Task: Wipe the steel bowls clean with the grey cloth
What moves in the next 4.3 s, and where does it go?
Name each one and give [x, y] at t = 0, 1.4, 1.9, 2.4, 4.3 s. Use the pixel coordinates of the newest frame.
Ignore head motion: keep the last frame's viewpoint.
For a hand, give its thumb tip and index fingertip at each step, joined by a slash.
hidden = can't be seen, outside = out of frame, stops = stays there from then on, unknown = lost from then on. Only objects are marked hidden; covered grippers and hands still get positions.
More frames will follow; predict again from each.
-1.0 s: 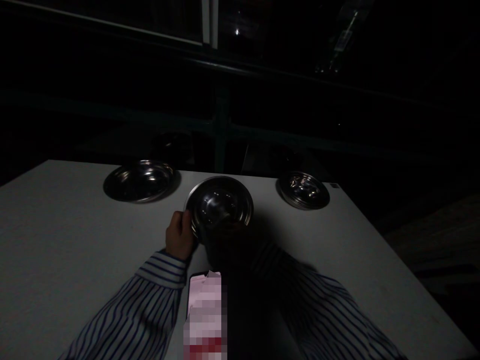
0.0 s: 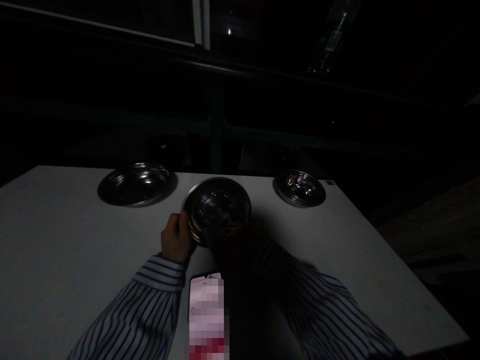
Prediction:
left hand: [186, 215]/[185, 228] [188, 215]/[193, 209] [185, 214]/[188, 206] [185, 216]/[186, 207] [180, 212]/[184, 205]

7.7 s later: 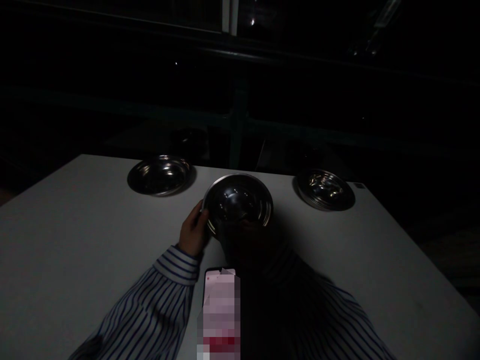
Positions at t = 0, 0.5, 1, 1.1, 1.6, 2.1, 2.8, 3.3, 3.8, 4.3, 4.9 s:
grey cloth: [229, 238] [227, 238] [221, 233] [221, 233] [221, 232] [230, 233] [230, 230] [230, 231] [230, 234] [223, 234] [233, 233]
right hand: [225, 244]/[221, 230] [228, 235]/[219, 225] [222, 238]/[216, 220] [223, 239]/[216, 222] [221, 237]/[216, 219] [228, 238]/[219, 224] [227, 236]/[221, 225] [228, 236]/[221, 224] [227, 238]/[222, 227] [220, 236]/[213, 222] [227, 236]/[219, 225]

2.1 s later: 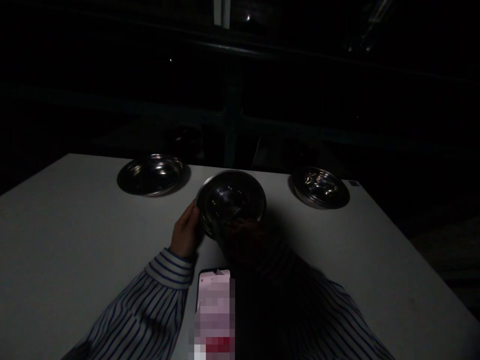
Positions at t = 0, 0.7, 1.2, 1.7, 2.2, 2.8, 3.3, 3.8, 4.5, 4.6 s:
grey cloth: [225, 233] [225, 229] [224, 231] [225, 234] [218, 234] [228, 233] [227, 234] [224, 235] [216, 233] [215, 233]

